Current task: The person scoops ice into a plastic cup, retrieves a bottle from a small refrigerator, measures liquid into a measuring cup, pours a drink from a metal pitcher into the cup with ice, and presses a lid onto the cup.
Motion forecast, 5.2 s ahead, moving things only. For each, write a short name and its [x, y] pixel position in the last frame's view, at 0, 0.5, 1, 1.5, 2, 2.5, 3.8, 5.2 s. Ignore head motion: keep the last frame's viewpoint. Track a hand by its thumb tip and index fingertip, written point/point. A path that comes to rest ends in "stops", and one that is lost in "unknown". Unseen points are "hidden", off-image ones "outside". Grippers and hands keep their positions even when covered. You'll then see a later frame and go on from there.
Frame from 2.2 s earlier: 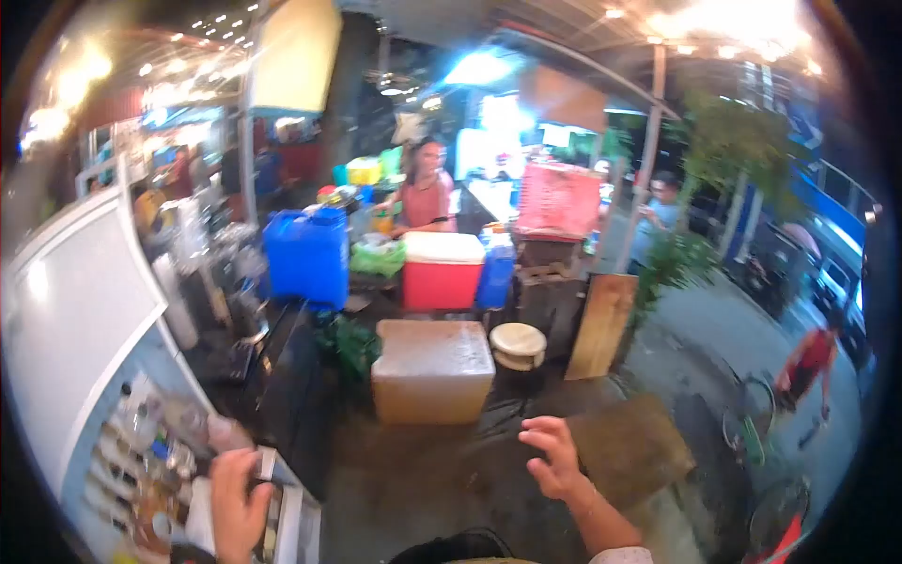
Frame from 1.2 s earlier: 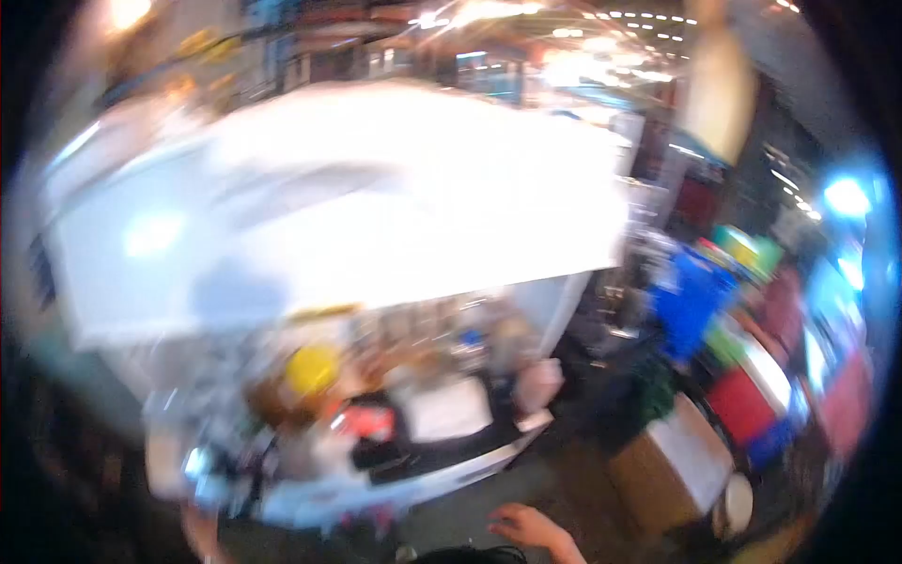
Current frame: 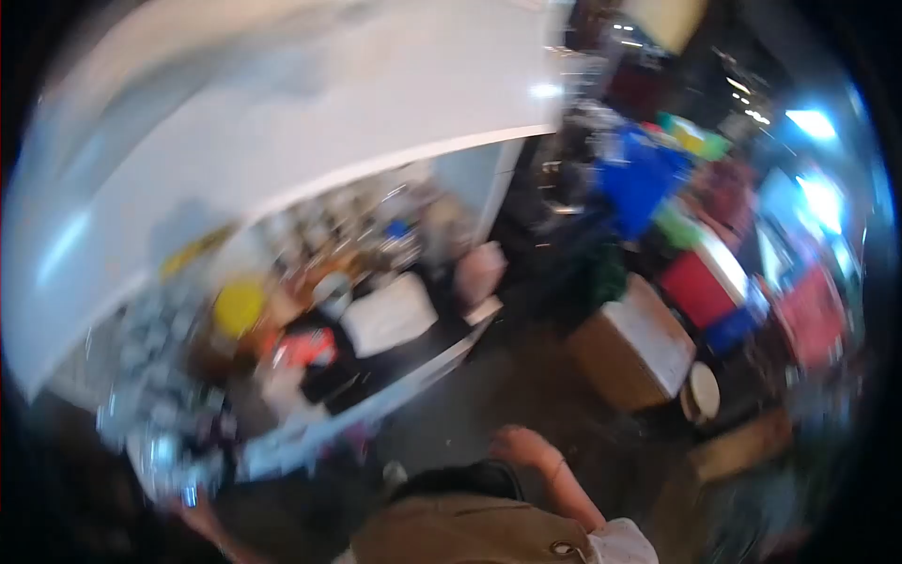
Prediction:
clear plastic cup: hidden [176, 507] [202, 523] [352, 431] [389, 366] [407, 351] [642, 265] [671, 258]
stained foam cooler lid: [650, 336] [650, 336] [650, 336] [650, 336] [650, 336] [650, 336] [672, 318] [693, 369]
left hand: [189, 470]/[161, 478] [190, 505]/[152, 508] [205, 538]/[177, 533] [357, 458]/[338, 412] [408, 382]/[379, 357] [424, 361]/[397, 338] [648, 277]/[644, 261] [674, 266]/[672, 251]
right hand: [492, 450]/[492, 440] [387, 450]/[382, 440] [324, 468]/[303, 442] [362, 462]/[336, 391] [446, 358]/[435, 314] [549, 368]/[550, 359] [683, 312]/[685, 321] [682, 363]/[696, 362]

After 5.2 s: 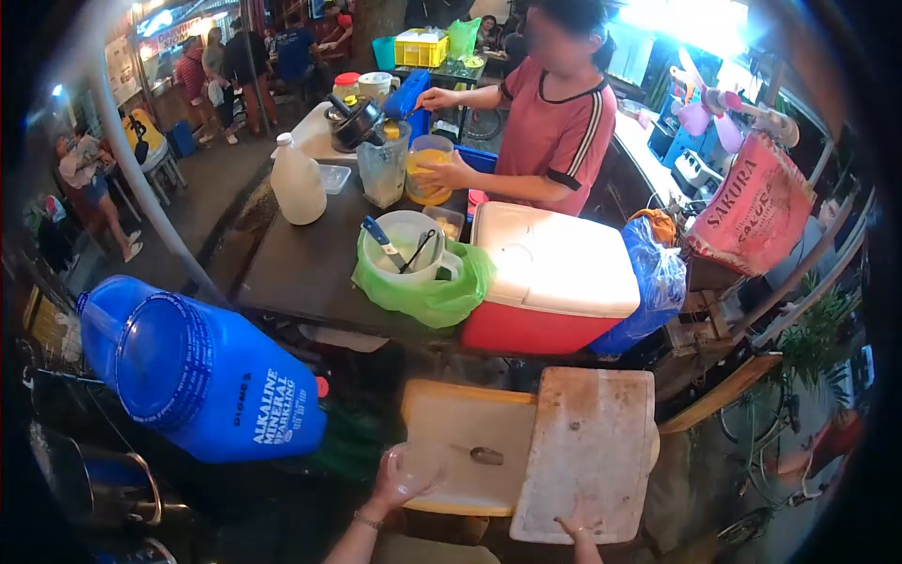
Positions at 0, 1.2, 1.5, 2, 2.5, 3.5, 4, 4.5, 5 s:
clear plastic cup: [414, 470] [428, 472] [424, 489] [399, 490] [394, 483] [410, 488] stops
metal ice scoop: [485, 455] [485, 455] [485, 455] [485, 455] [485, 455] [474, 448] [463, 433] [430, 424] [428, 418]
left hand: [430, 484]/[410, 448] [442, 490]/[429, 461] [432, 495]/[427, 474] [417, 488]/[408, 473] [411, 486]/[394, 467] [419, 490]/[407, 470] stops
right hand: [555, 518]/[581, 493] [466, 480]/[475, 471] [452, 464]/[462, 458] [455, 459]/[464, 451] [450, 451]/[454, 443] [476, 457]/[480, 456] [464, 447]/[470, 448] [444, 436]/[449, 433] [445, 428]/[449, 423]

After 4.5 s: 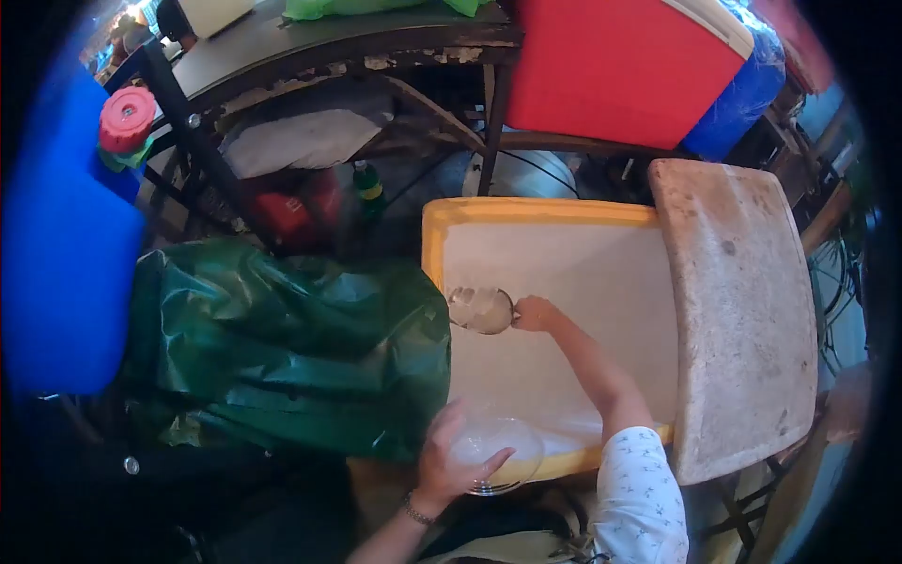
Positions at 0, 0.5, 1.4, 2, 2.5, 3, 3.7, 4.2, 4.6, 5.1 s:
clear plastic cup: [493, 451] [493, 446] [475, 438] [477, 437] [491, 443] [497, 361] [566, 306] [528, 302] [492, 341] [397, 467]
metal ice scoop: [482, 310] [478, 301] [481, 301] [487, 314] [514, 312] [632, 309] [722, 425] [771, 452] [579, 373] [589, 315]
left hand: [510, 452]/[463, 418] [510, 455]/[463, 416] [502, 459]/[481, 419] [504, 451]/[493, 410] [512, 465]/[495, 419] [498, 388]/[462, 323] [575, 347]/[550, 287] [543, 344]/[516, 287] [519, 387]/[499, 335] [475, 503]/[407, 414]
right hand: [513, 323]/[518, 318] [516, 303]/[518, 296] [506, 294]/[510, 284] [504, 316]/[510, 311] [536, 329]/[546, 325] [633, 324]/[640, 325] [730, 326]/[721, 306] [750, 343]/[751, 312] [585, 367]/[587, 353] [701, 344]/[668, 329]

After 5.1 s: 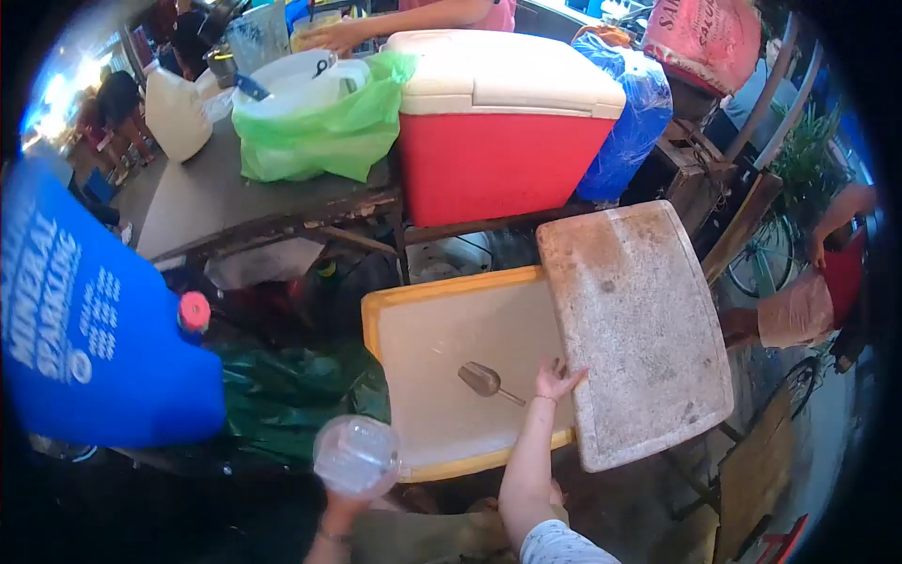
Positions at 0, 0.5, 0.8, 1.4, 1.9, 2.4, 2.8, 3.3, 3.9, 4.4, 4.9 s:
clear plastic cup: [355, 457] [338, 535] [338, 554] outside outside hidden hidden hidden hidden hidden hidden
stained foam cooler lid: [637, 333] [591, 363] [544, 324] [485, 387] [476, 371] [537, 400] stops
left hand: [401, 477]/[354, 429] [317, 513]/[311, 488] [368, 563]/[293, 499] outside outside unknown
right hand: [587, 365]/[565, 356] [621, 458]/[612, 453] [593, 403]/[593, 412] [574, 428]/[561, 436] [546, 424]/[545, 428] [515, 484]/[513, 465] unknown

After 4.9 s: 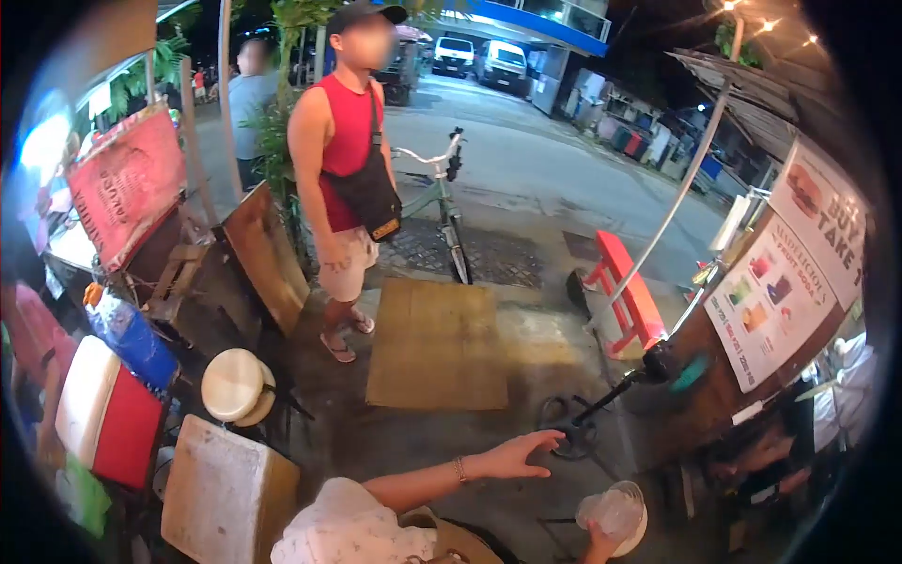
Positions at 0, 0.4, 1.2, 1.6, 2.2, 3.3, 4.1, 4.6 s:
clear plastic cup: [610, 515] [602, 500] [589, 498] [606, 509] outside hidden hidden hidden
left hand: [548, 474]/[562, 433] [529, 473]/[537, 433] [507, 476]/[513, 442] [539, 500]/[552, 462] outside unknown
right hand: [585, 519]/[634, 502] [579, 510]/[627, 487] [564, 511]/[613, 485] [575, 523]/[624, 500] outside unknown

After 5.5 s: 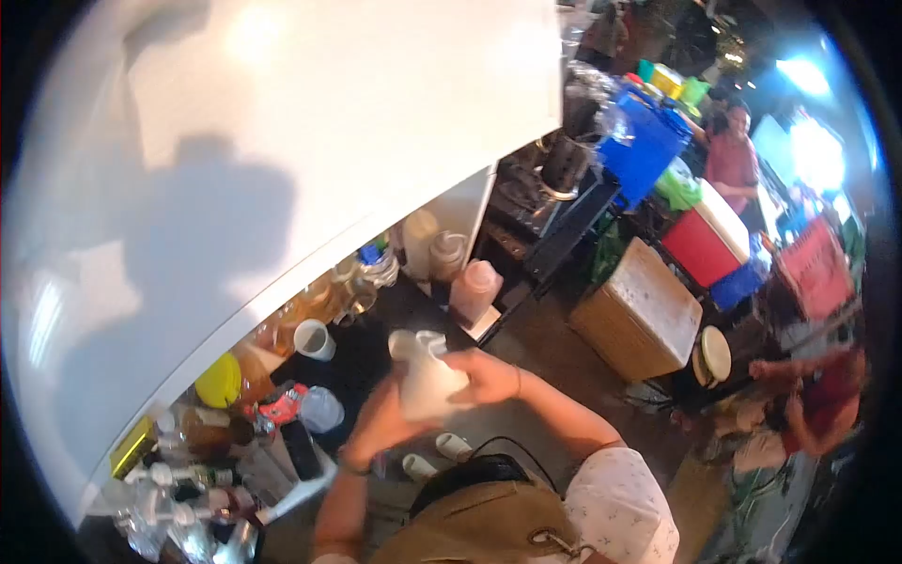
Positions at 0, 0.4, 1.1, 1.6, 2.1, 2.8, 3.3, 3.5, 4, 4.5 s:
folded white towel: [428, 376] [531, 320] [631, 206] [668, 280] [650, 331] [705, 327] [723, 353] [721, 342] [689, 314] [709, 309]
left hand: [438, 423]/[414, 366] [539, 321]/[531, 307] [548, 221]/[539, 186] [647, 265]/[635, 241] [654, 326]/[657, 319] [710, 323]/[712, 317] [729, 345]/[732, 343] [724, 338]/[730, 333] [696, 320]/[699, 306] [711, 322]/[713, 300]
right hand: [451, 400]/[430, 374] [572, 331]/[593, 281] [646, 210]/[645, 185] [686, 292]/[691, 267] [749, 364]/[777, 382] [796, 395]/[812, 415] [776, 384]/[798, 386] [762, 357]/[785, 347] [734, 323]/[752, 304] [724, 316]/[740, 291]

